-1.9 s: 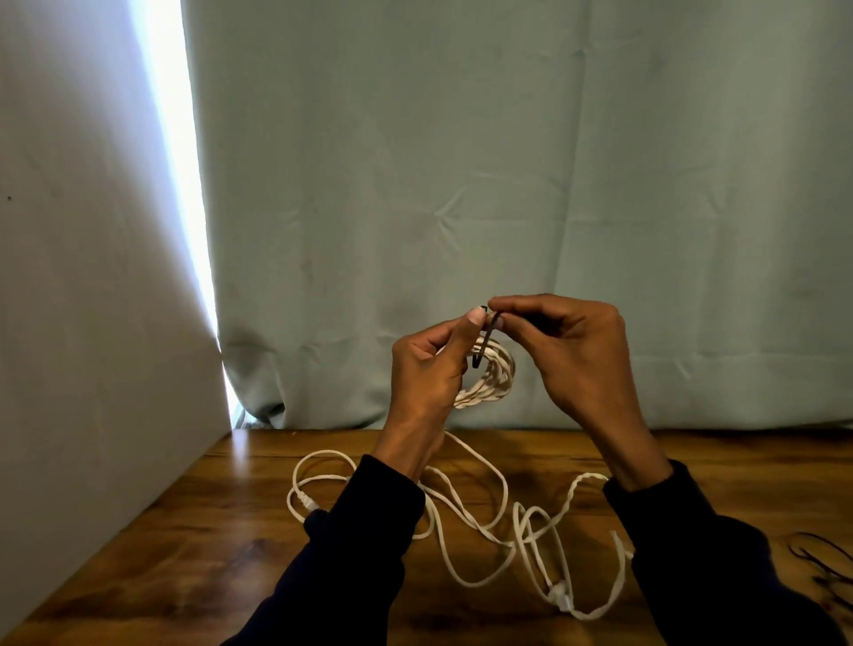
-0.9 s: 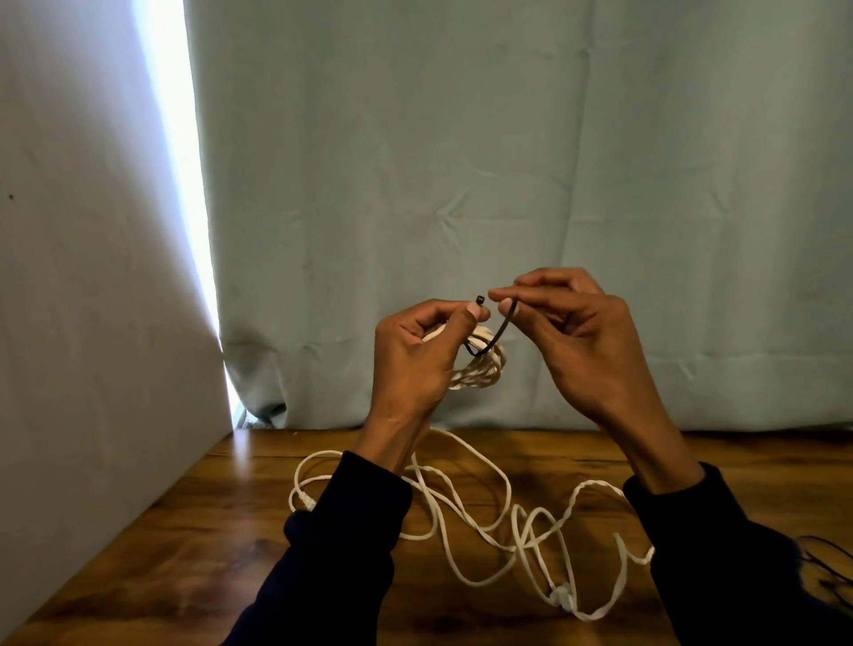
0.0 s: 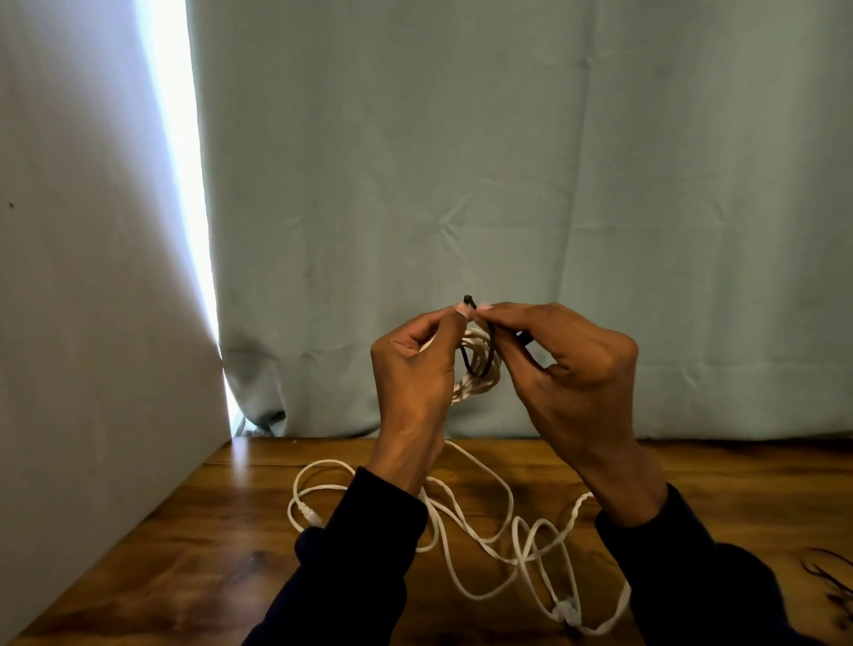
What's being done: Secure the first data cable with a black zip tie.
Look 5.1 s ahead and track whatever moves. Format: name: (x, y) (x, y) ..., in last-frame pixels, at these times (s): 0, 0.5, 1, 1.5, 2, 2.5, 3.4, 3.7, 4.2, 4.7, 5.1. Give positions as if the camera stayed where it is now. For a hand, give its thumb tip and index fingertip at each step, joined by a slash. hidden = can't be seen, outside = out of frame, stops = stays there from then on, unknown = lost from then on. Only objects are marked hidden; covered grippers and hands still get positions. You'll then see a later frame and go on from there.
black zip tie: (485, 346) (487, 346) (491, 346) (493, 349) (505, 351) (518, 346) (522, 373) (522, 378) (518, 380) (521, 375) (524, 370)
left hand: (458, 303)/(467, 303) (458, 305)/(467, 302) (456, 304)/(465, 303) (454, 305)/(460, 305) (460, 308)/(466, 303) (465, 308)/(471, 304) (482, 303)/(487, 303) (480, 304)/(488, 306) (478, 305)/(484, 308) (481, 309)/(486, 300) (485, 310)/(482, 297)
right hand: (494, 332)/(495, 302) (497, 330)/(499, 304) (498, 328)/(502, 304) (499, 328)/(501, 304) (507, 317)/(512, 297) (521, 302)/(525, 285) (511, 312)/(520, 293) (508, 321)/(517, 300) (505, 325)/(515, 304) (508, 319)/(515, 298) (514, 312)/(510, 289)

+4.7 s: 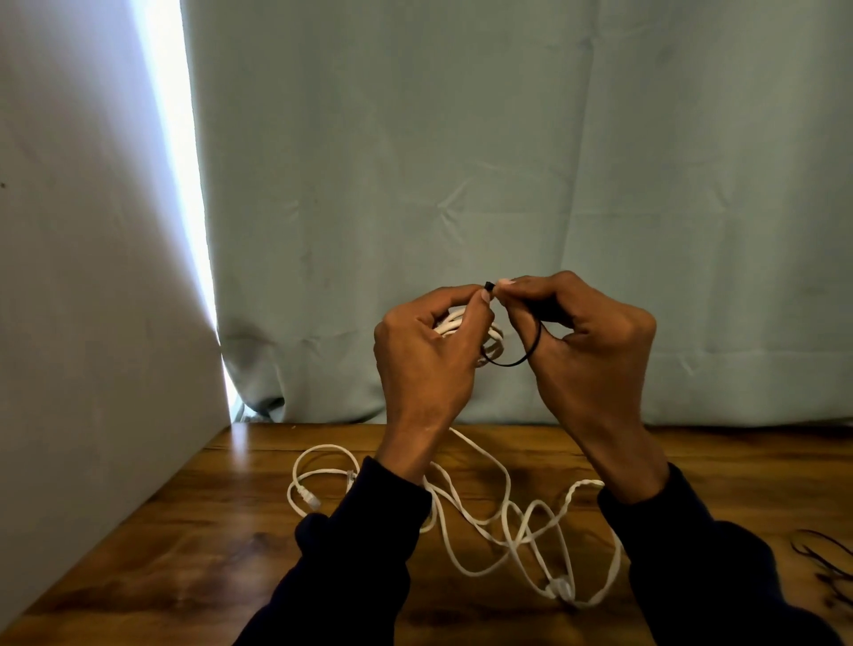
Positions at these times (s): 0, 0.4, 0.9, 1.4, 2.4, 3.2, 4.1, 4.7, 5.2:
coiled white data cable: (471, 336) (469, 333) (476, 338) (478, 339) (511, 385) (519, 376) (523, 382) (508, 383) (531, 394)
black zip tie: (520, 357) (523, 353) (504, 346) (516, 351) (531, 323) (545, 286) (527, 314) (507, 330) (532, 317)
left hand: (480, 292)/(486, 282) (484, 292)/(481, 280) (476, 290)/(479, 276) (492, 297)/(494, 283) (515, 325)/(531, 328) (518, 316)/(515, 347) (525, 336)/(522, 328) (495, 356)/(501, 325) (532, 346)/(529, 348)
right hand: (507, 301)/(514, 280) (513, 293)/(510, 271) (515, 293)/(505, 316) (510, 307)/(500, 329) (554, 260)/(539, 284) (532, 279)/(525, 303) (526, 296)/(534, 311) (504, 302)/(508, 310) (532, 295)/(540, 310)

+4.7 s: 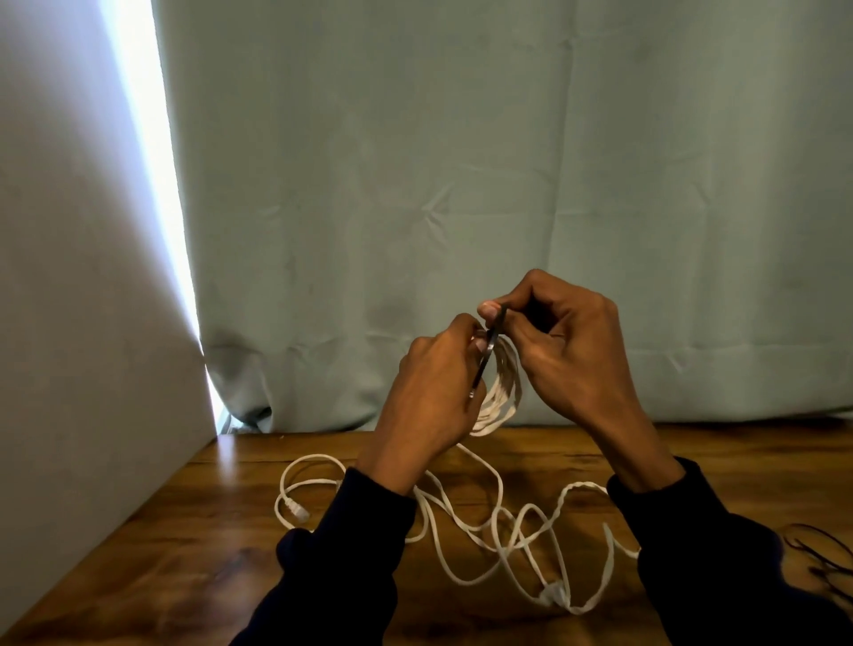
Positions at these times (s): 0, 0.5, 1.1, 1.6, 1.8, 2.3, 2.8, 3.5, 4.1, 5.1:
coiled white data cable: (496, 386) (519, 397) (508, 393) (479, 376) (459, 363) (452, 358) (453, 360) (469, 374) (465, 369) (461, 355)
black zip tie: (493, 333) (518, 318) (520, 319) (511, 348) (493, 352) (475, 362) (454, 368) (499, 297) (504, 280) (465, 323)
left hand: (482, 359)/(487, 328) (518, 348)/(516, 350) (514, 345)/(522, 335) (474, 331)/(466, 328) (451, 316)/(448, 321) (449, 310)/(450, 319) (456, 315)/(453, 313) (482, 334)/(483, 327) (475, 325)/(472, 319) (446, 310)/(468, 315)
right hand: (489, 304)/(493, 313) (517, 296)/(526, 311) (519, 293)/(527, 306) (486, 329)/(483, 326) (468, 353)/(470, 335) (462, 351)/(459, 336) (476, 326)/(473, 291) (470, 336)/(472, 314) (478, 311)/(473, 287) (461, 325)/(456, 304)

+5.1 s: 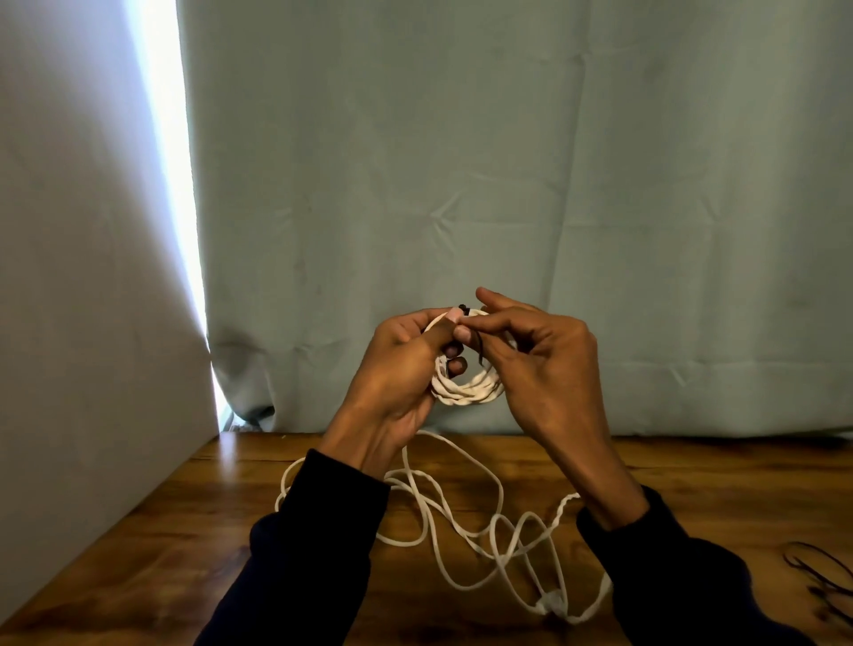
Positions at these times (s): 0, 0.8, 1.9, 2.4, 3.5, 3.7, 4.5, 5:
coiled white data cable: (467, 360) (467, 366) (475, 371) (477, 370) (478, 309) (482, 288) (486, 260) (492, 254)
black zip tie: (472, 329) (459, 360) (487, 321) (484, 337) (465, 331) (466, 322) (480, 299) (485, 303)
left hand: (454, 315)/(475, 321) (470, 321)/(474, 316) (486, 330)/(487, 321) (478, 337)/(479, 318) (455, 319)/(468, 317) (459, 307)/(467, 296) (465, 299)/(470, 278) (469, 303)/(475, 274)
right hand: (469, 330)/(464, 309) (473, 356)/(467, 338) (479, 346)/(494, 316) (486, 330)/(483, 321) (478, 328)/(479, 307) (481, 311)/(520, 286) (503, 295)/(503, 270) (495, 313)/(556, 263)

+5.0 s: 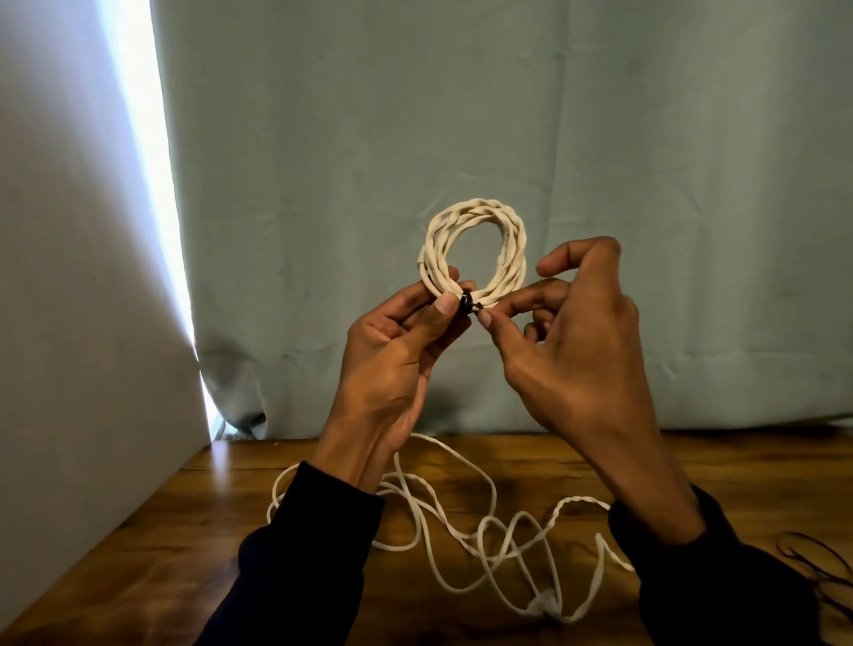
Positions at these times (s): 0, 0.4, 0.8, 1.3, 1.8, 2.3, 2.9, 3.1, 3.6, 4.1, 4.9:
coiled white data cable: (472, 254) (508, 265) (488, 257) (476, 252) (475, 242) (488, 254) (483, 255) (483, 255) (484, 259) (502, 277) (507, 277)
black zip tie: (467, 304) (495, 318) (478, 309) (465, 301) (465, 297) (473, 305) (469, 305) (470, 305) (468, 307) (477, 322) (481, 322)
left hand: (451, 304)/(457, 275) (477, 315)/(476, 277) (461, 306)/(462, 278) (446, 304)/(451, 278) (452, 294)/(453, 261) (464, 299)/(468, 264) (457, 299)/(458, 268) (458, 301)/(460, 269) (460, 299)/(463, 264) (470, 311)/(472, 278) (476, 311)/(474, 275)
right hand: (477, 313)/(536, 262) (503, 324)/(560, 264) (484, 310)/(490, 292) (484, 311)/(484, 287) (492, 304)/(486, 285) (489, 305)/(520, 259) (488, 321)/(490, 298) (493, 318)/(490, 299) (482, 311)/(514, 268) (484, 323)/(518, 281) (484, 335)/(499, 290)

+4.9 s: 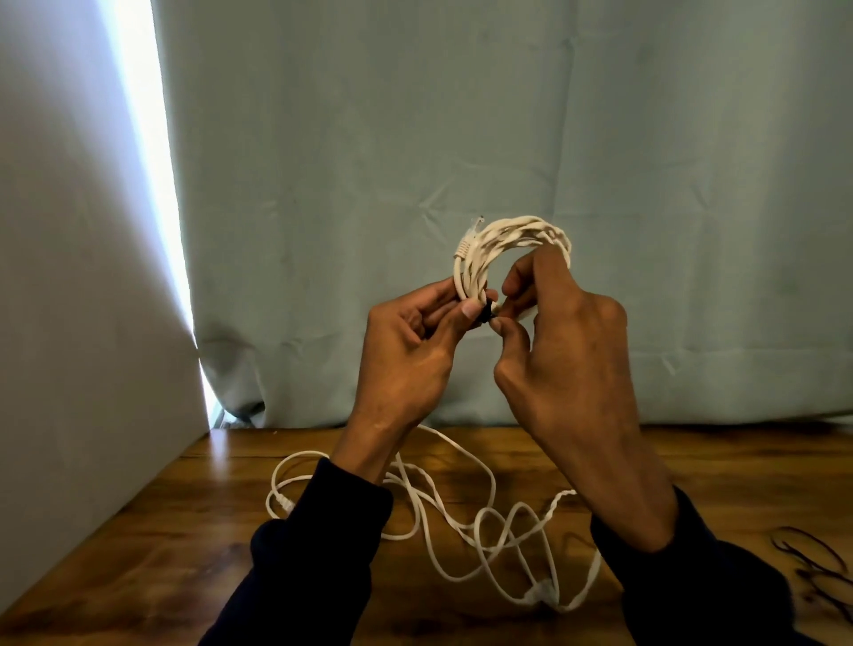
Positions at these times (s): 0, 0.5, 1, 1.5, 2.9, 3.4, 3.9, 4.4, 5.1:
coiled white data cable: (512, 266) (520, 271) (496, 258) (484, 257) (469, 300) (477, 318) (473, 335) (464, 330) (481, 334)
black zip tie: (485, 312) (492, 317) (476, 305) (465, 296) (477, 323) (474, 328) (473, 290) (464, 291) (485, 297)
left hand: (479, 301)/(479, 264) (484, 302)/(488, 270) (464, 295)/(467, 273) (449, 285)/(462, 280) (461, 311)/(476, 315) (464, 307)/(478, 318) (481, 312)/(492, 308) (451, 283)/(467, 317) (471, 292)/(484, 309)
right hand: (487, 325)/(504, 280) (494, 322)/(510, 272) (483, 309)/(509, 279) (474, 301)/(492, 282) (488, 293)/(494, 296) (490, 304)/(478, 281) (488, 299)/(491, 305) (474, 298)/(462, 334) (492, 298)/(473, 319)

